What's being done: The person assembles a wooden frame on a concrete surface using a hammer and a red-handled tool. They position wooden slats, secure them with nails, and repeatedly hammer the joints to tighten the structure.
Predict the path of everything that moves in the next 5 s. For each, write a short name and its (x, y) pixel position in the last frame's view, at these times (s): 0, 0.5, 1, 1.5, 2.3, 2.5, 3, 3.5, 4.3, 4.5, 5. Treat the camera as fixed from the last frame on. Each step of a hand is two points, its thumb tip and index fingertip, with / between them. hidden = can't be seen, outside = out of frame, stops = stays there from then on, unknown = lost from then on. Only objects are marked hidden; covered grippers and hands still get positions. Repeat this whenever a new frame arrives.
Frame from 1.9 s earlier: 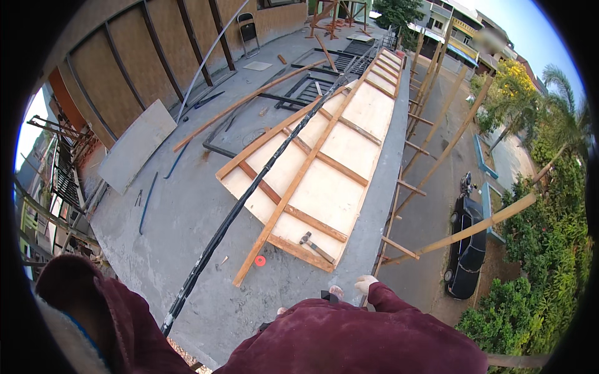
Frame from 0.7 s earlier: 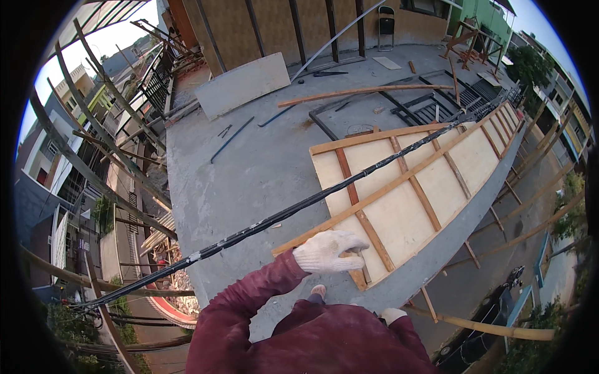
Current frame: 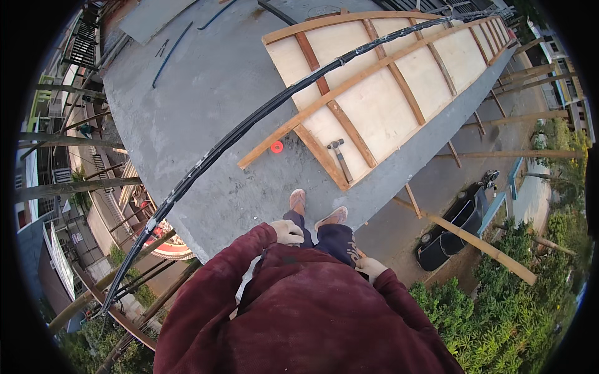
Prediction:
chisel with red handle and guard: (277, 147) (277, 147) (277, 147) (277, 147) (277, 147) (277, 147) (277, 147) (277, 147) (284, 144) (277, 137) (280, 121)
left hand: (299, 240)/(298, 239) (306, 260)/(302, 261) (303, 139)/(283, 147) (307, 133)/(292, 133) (308, 133)/(297, 132) (305, 150)/(298, 141) (273, 156)/(271, 155) (278, 151)/(267, 145) (285, 135)/(287, 130) (282, 123)/(283, 127) (275, 107)/(280, 113)
right hand: (355, 275)/(356, 270) (352, 294)/(343, 291) (346, 180)/(350, 174) (349, 167)/(350, 159) (331, 182)/(337, 170) (330, 186)/(334, 175) (325, 183)/(329, 179) (333, 180)/(343, 172) (354, 174)/(358, 162) stops

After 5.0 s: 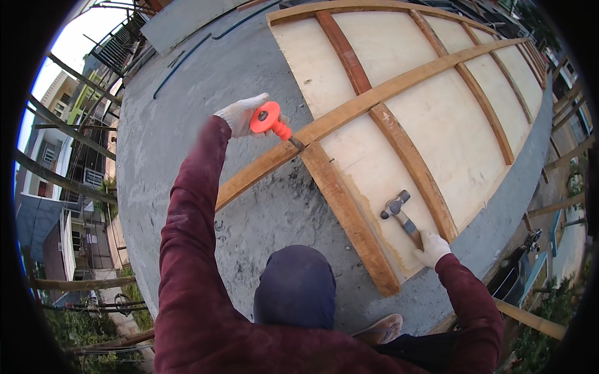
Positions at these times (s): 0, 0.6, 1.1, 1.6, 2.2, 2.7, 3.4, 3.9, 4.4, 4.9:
ball-peen hammer: (409, 226) (410, 227) (406, 173) (325, 136) (334, 134) (329, 136) (414, 207) (407, 212) stops
chisel with red handle and guard: (276, 125) (274, 120) (309, 118) (304, 129) (294, 138) (300, 139) (291, 126) (285, 130) (268, 127) (222, 162)
short wooden slat with nail: (352, 217) (352, 217) (352, 217) (352, 217) (352, 217) (352, 217) (352, 217) (361, 214) (311, 231) (353, 210)
left hand: (268, 95)/(281, 114) (292, 125)/(287, 120) (320, 137)/(318, 125) (320, 143)/(316, 122) (319, 146)/(311, 126) (321, 138)/(311, 125) (309, 118)/(304, 126) (299, 123)/(297, 131) (263, 104)/(267, 107) (232, 159)/(230, 158)
right hand: (417, 250)/(424, 235) (412, 245)/(420, 230) (400, 191)/(402, 173) (325, 145)/(337, 132) (336, 146)/(348, 135) (336, 152)/(344, 134) (412, 213)/(421, 201) (389, 272)/(385, 259) (316, 302)/(320, 288) (382, 297)/(387, 270)

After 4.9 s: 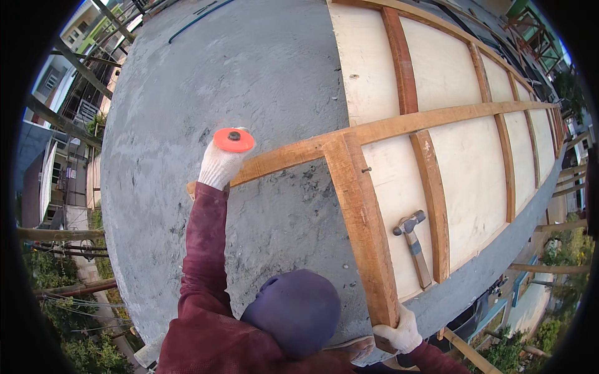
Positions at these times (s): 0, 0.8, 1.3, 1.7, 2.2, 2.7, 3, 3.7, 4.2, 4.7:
ball-peen hammer: (416, 248) (416, 248) (416, 248) (416, 248) (405, 240) (435, 313) (471, 296) (456, 296) (487, 292) (461, 205)
chisel with red handle and guard: (234, 142) (238, 173) (218, 162) (248, 154) (430, 207) (429, 226) (428, 226) (420, 241) (405, 188) (401, 205)
short wooden slat with nail: (367, 234) (294, 74) stops
short wooden slat with white marks: (433, 204) (433, 204) (421, 197) (424, 200) (435, 210) stops
left hand: (246, 140)/(243, 137) (247, 173)/(238, 159) (232, 167)/(229, 155) (271, 125)/(263, 115) (430, 214)/(443, 207) (424, 232)/(445, 232) (426, 229)/(430, 222) (419, 246)/(419, 242) (411, 187)/(409, 179) (416, 210)/(407, 201)
right hand: (376, 328)/(383, 300) (379, 177)/(382, 154) (426, 275)/(447, 256) (432, 274)/(441, 264) (404, 268)/(411, 253) (418, 325)/(422, 317) (451, 306)/(448, 305) (435, 308)/(437, 306) (464, 301)/(469, 295) (459, 218)/(465, 194)

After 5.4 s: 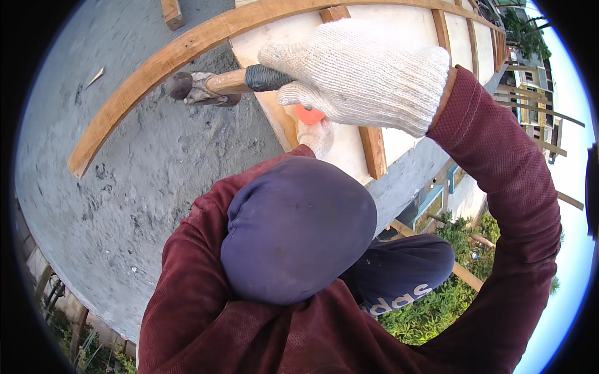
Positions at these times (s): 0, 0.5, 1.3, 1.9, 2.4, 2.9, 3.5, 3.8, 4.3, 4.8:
ball-peen hammer: (262, 79) (265, 88) (228, 78) (271, 109) (311, 112) (254, 112) (403, 127) (398, 135) stops
chisel with red handle and guard: (311, 113) (308, 117) (305, 123) (310, 117) (315, 112) (323, 112) (335, 111) stops
short wooden slat with white marks: (372, 145) (372, 145) (372, 145) (372, 145) (372, 145) (372, 145) (372, 145) (416, 105) (403, 96) (447, 120)
left hand: (335, 112)/(330, 109) (328, 127)/(321, 117) (336, 160)/(335, 144) (338, 156)/(335, 148) (337, 157)/(329, 134) (328, 163)/(325, 155) (319, 116)/(330, 89) (313, 170)/(330, 163) (334, 177)/(355, 164) (334, 170)/(350, 160)
right hand: (297, 78)/(279, 64) (301, 86)/(284, 70) (273, 80)/(236, 63) (332, 106)/(285, 99) (343, 117)/(315, 102) (308, 123)/(305, 109) (403, 146)/(404, 127) (362, 162)/(385, 140) (367, 164)/(377, 150) (385, 175)/(395, 155)

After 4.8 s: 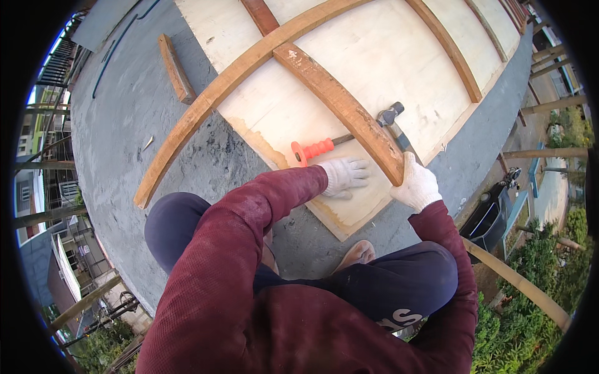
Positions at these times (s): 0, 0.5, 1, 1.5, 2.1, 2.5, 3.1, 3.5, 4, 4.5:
chisel with red handle and guard: (316, 149) (322, 163) (317, 200) (311, 99) (251, 16) (256, 15) (267, 19) (267, 18) (256, 27) (264, 24)
short wooden slat with white marks: (344, 105) (343, 111) (332, 109) (341, 118) (337, 111) (337, 110) (341, 107) (324, 117) (341, 109) (299, 150)
left hand: (348, 195)/(365, 182) (349, 211)/(356, 184) (320, 205)/(333, 195) (306, 100)/(318, 102) (266, 9)/(262, 13) (272, 3)/(266, 9) (286, 13)/(279, 19) (289, 13)/(280, 20) (275, 18)/(270, 28) (280, 17)/(277, 23)
right hand: (396, 191)/(405, 166) (384, 190)/(397, 162) (377, 185)/(390, 158) (373, 185)/(387, 159) (372, 187)/(388, 162) (374, 187)/(389, 161) (382, 181)/(393, 158) (354, 195)/(371, 177) (389, 185)/(395, 159) (309, 240)/(303, 220)

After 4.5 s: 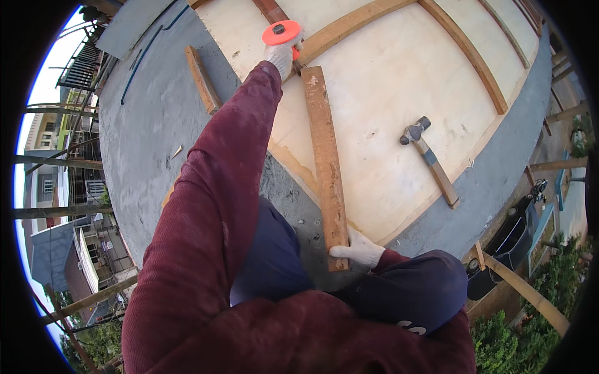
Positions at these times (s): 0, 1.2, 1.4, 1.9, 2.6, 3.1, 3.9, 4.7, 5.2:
ball-peen hammer: (430, 158) (430, 158) (421, 156) (420, 160) outside outside hidden (528, 109) (521, 98)
chisel with red handle and guard: (285, 38) (176, 162) (214, 93) (237, 97) (206, 260) (171, 121) (385, 210) (549, 125) (478, 43)
short wooden slat with white marks: (326, 164) (214, 65) (214, 65) (214, 65) (214, 65) (214, 65) (214, 65) hidden hidden
left hand: (299, 31)/(296, 38) (174, 141)/(182, 136) (228, 93)/(228, 84) (250, 102)/(246, 93) (212, 277)/(214, 268) (187, 159)/(184, 147) (406, 237)/(389, 224) (544, 118)/(543, 122) (486, 42)/(481, 43)
right hand: (333, 255)/(328, 235) (388, 171)/(388, 148) (418, 196)/(434, 179) (425, 180)/(432, 174) outside outside unknown

